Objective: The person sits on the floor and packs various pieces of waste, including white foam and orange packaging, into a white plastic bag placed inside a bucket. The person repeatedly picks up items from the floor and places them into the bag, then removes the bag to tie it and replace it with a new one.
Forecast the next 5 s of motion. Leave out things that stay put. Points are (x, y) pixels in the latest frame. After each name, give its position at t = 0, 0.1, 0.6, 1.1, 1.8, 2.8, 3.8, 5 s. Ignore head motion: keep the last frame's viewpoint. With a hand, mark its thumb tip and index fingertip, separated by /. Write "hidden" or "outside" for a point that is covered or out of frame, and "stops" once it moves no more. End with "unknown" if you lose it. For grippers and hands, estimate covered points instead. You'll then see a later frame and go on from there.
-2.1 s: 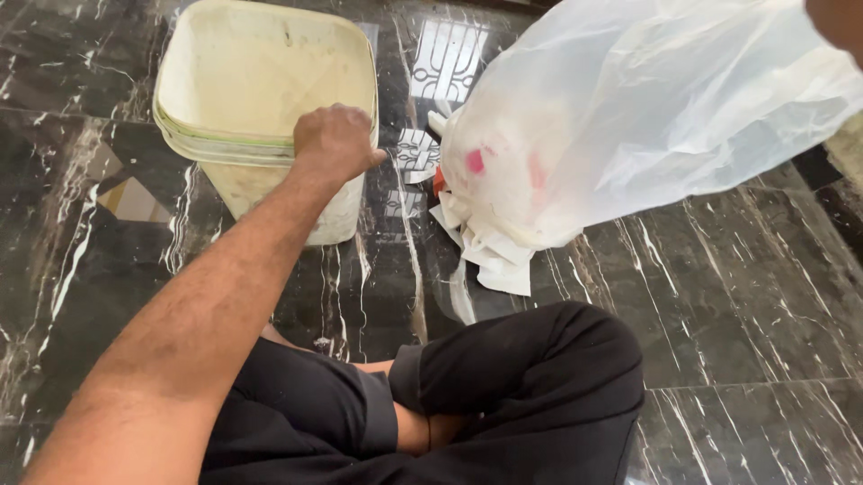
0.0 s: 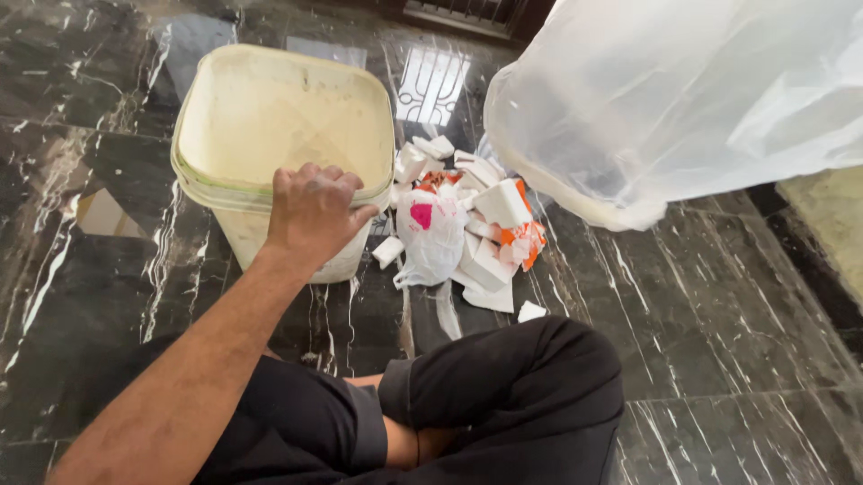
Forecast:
large translucent bin liner: (674, 101) (680, 101) outside outside outside (208, 31) (267, 74) (280, 62)
left hand: (376, 213)/(354, 193) (379, 209)/(358, 188) (358, 143)/(331, 109) unknown
right hand: (809, 56)/(829, 23) (807, 52)/(829, 19) outside outside (344, 125)/(349, 57) (362, 113)/(353, 71) (324, 165)/(318, 142) (364, 134)/(354, 92)

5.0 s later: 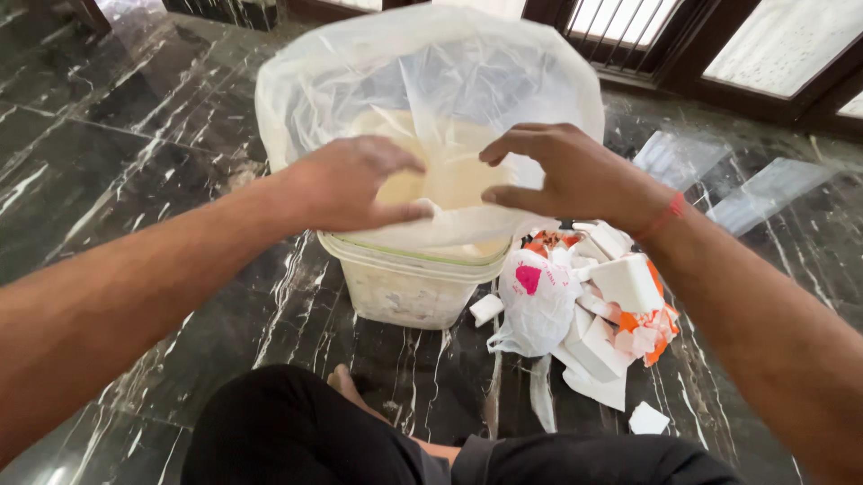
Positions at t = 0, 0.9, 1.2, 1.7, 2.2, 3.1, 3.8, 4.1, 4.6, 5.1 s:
large translucent bin liner: (431, 135) (405, 191) (419, 176) (429, 223) (426, 219) (421, 217) (425, 228) (415, 231) stops
left hand: (415, 213)/(407, 165) (378, 262)/(377, 232) (444, 281)/(439, 219) (453, 329)/(464, 284) (456, 321)/(469, 280) (376, 169)/(365, 122) (333, 211)/(332, 181) (354, 305)/(352, 262) (333, 326)/(333, 317) (354, 202)/(350, 172)
right hand: (498, 207)/(495, 164) (523, 268)/(516, 248) (516, 195)/(536, 169) (493, 145)/(502, 138) (486, 158)/(476, 166) (467, 183)/(468, 132) (468, 179)/(471, 130) (471, 177)/(470, 129) (484, 177)/(478, 126) (419, 213)/(411, 206)

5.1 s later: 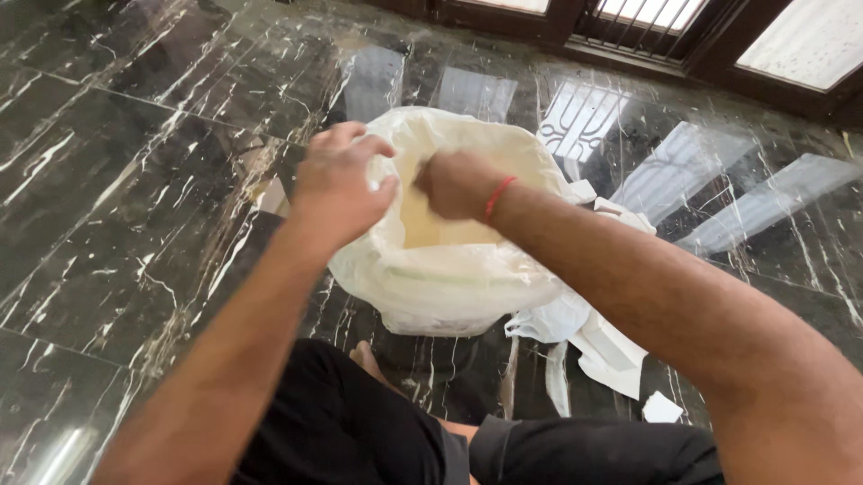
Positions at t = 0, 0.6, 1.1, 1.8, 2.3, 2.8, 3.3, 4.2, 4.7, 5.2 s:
cream plastic bucket: (445, 222) (437, 232) (422, 226) (415, 213) (410, 228) (411, 227) (401, 209) (424, 219) (442, 214) (449, 225)
large translucent bin liner: (442, 218) (437, 232) (417, 223) (411, 211) (405, 226) (405, 224) (398, 207) (421, 217) (438, 212) (447, 222)
small white bag with pink print: (547, 319) (547, 319) (547, 319) (568, 298) (623, 142) (443, 221) stops
large white foam block: (658, 272) (658, 272) (658, 272) (658, 272) (658, 272) (658, 272) (658, 272) (658, 272) (647, 269) (657, 147)
left hand: (385, 186)/(382, 155) (352, 194)/(380, 157) (413, 219)/(400, 173) (500, 320)/(474, 301) (510, 329)/(483, 314) (514, 328)/(484, 314) (496, 302)/(467, 292) (524, 319)/(493, 309) (526, 331)/(509, 282) (531, 342)/(497, 316)
right hand: (445, 198)/(437, 191) (494, 233)/(470, 210) (567, 295)/(572, 237) (586, 288)/(581, 283) (700, 168)/(699, 155) (514, 197)/(501, 173) (478, 321)/(465, 295) (642, 184)/(662, 156) (641, 292)/(680, 249) (658, 200)/(701, 152)

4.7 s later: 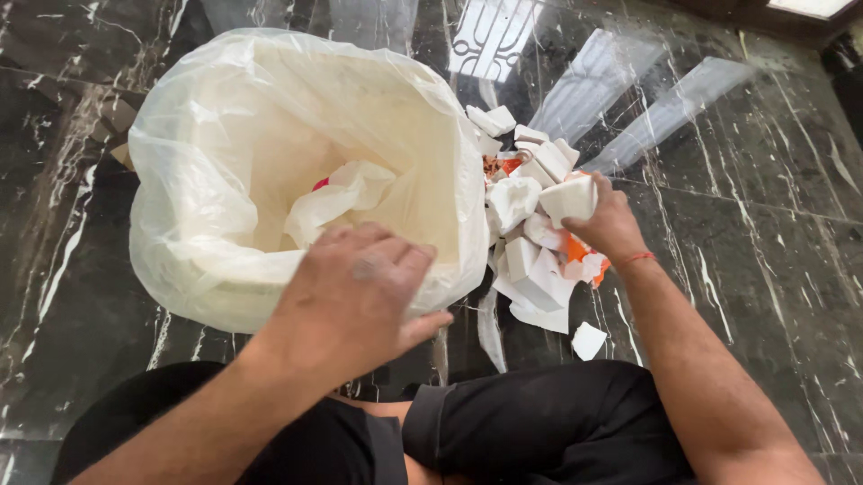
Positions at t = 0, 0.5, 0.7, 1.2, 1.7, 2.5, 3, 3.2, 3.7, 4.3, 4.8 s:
cream plastic bucket: (317, 183) (332, 194) (334, 188) (340, 188) (332, 191) (338, 197) (354, 200) stops
large translucent bin liner: (310, 181) (329, 192) (331, 185) (336, 185) (327, 188) (335, 194) (352, 198) stops
large white foam block: (569, 199) (596, 69) (304, 196) (304, 196) (304, 196) (304, 196) hidden hidden hidden hidden hidden
orange and white plastic packet: (584, 256) (584, 256) (584, 256) (586, 226) (649, 200) (384, 144) (384, 144) (414, 175) (424, 177) (358, 241) (380, 252)
flattened white printed carton: (547, 162) (547, 162) (547, 162) (547, 162) (547, 162) (547, 162) (547, 162) (567, 178) (580, 192) (589, 180) (670, 85)
left hand: (448, 318)/(422, 259) (455, 326)/(413, 300) (452, 321)/(410, 294) (454, 315)/(414, 285) (451, 320)/(407, 292) (455, 326)/(414, 283) (447, 184)/(443, 94) (431, 143)/(446, 61) (454, 150)/(469, 75) (337, 247)/(335, 226) (442, 347)/(400, 301)
right hand: (564, 222)/(600, 172) (591, 139)/(640, 69) (606, 114)/(621, 62) (566, 234)/(605, 200) (653, 195)/(653, 186) (564, 171)/(575, 146) (549, 223)/(584, 193) (561, 222)/(577, 198) (601, 218)/(595, 208) (608, 204)/(610, 200) (608, 133)/(609, 102)

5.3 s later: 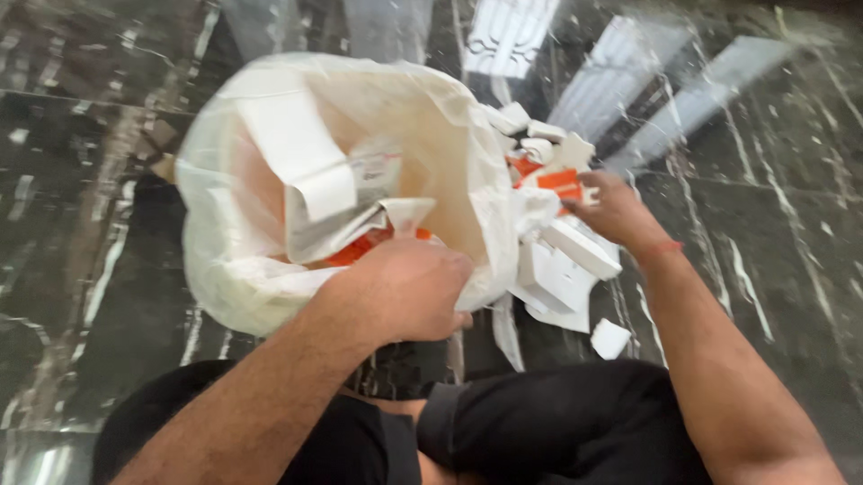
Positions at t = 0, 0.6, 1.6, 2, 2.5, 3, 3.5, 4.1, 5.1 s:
cream plastic bucket: (351, 195) (335, 195) (334, 197) (338, 202) (338, 202) (338, 202) (338, 202) (332, 202) (347, 200)
large translucent bin liner: (348, 193) (330, 192) (332, 195) (335, 199) (335, 199) (335, 199) (335, 199) (329, 200) (341, 197)
flattened white printed carton: (324, 175) (324, 175) (324, 175) (324, 175) (287, 160) (290, 169) (306, 213) stops
long white foam strip: (583, 248) (604, 234) (423, 213) (426, 153) (383, 166) stops
moulded white foam chunk: (533, 209) (533, 209) (533, 209) (528, 209) (605, 107) (387, 230) (394, 235) (384, 232) hidden
white cardboard box insert: (550, 276) (550, 276) (550, 276) (550, 276) (550, 276) (550, 276) (532, 255) (632, 88) (410, 179)
flat white foam sheet: hidden hidden hidden hidden hidden hidden (555, 283) (555, 283) (541, 272)
left hand: (459, 324)/(443, 292) (449, 315)/(438, 287) (471, 332)/(436, 288) (462, 241)/(459, 199) (354, 188)/(353, 170) (328, 209)/(325, 208) (453, 296)/(400, 224) (464, 339)/(425, 293) (451, 332)/(435, 288)
right hand: (559, 204)/(576, 176) (607, 229)/(602, 214) (536, 221)/(560, 186) (517, 227)/(546, 182) (546, 183)/(610, 86) (533, 258)/(548, 208) (528, 280)/(542, 234) (637, 127)/(644, 39) (542, 301)/(564, 244)

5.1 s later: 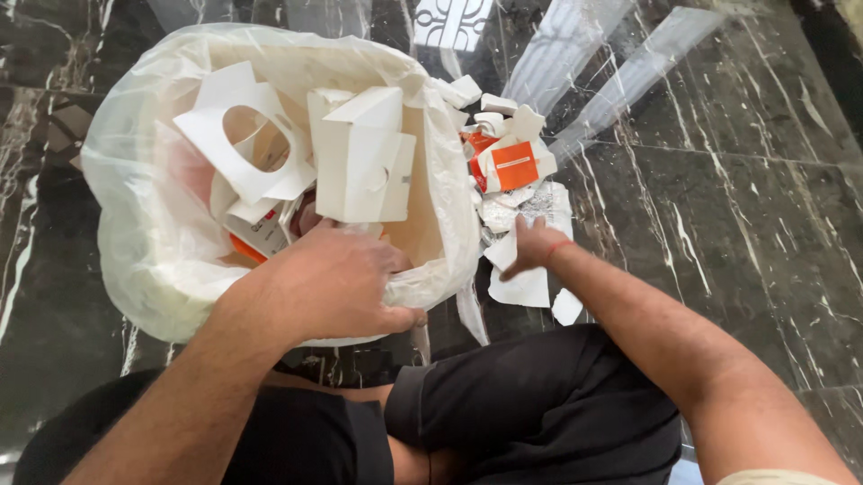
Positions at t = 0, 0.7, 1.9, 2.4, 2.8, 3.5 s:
white cardboard box insert: (361, 159) (361, 159) (366, 193) (361, 197) (372, 219) (372, 219)
flat white foam sheet: (506, 251) (559, 145) (295, 171) stops
rectangular white foam sheet: (520, 287) (520, 287) (524, 284) (511, 69) (306, 177) (306, 177)
left hand: (414, 319)/(397, 274) (412, 312)/(394, 275) (418, 268)/(362, 212) (410, 260)/(360, 214) (245, 153)/(223, 166) (421, 300)/(387, 269)
right hand: (508, 279)/(527, 222) (593, 161)/(582, 136) (516, 296)/(502, 261) (563, 57)/(577, 34) (513, 61)/(508, 73) (531, 228)/(535, 223)

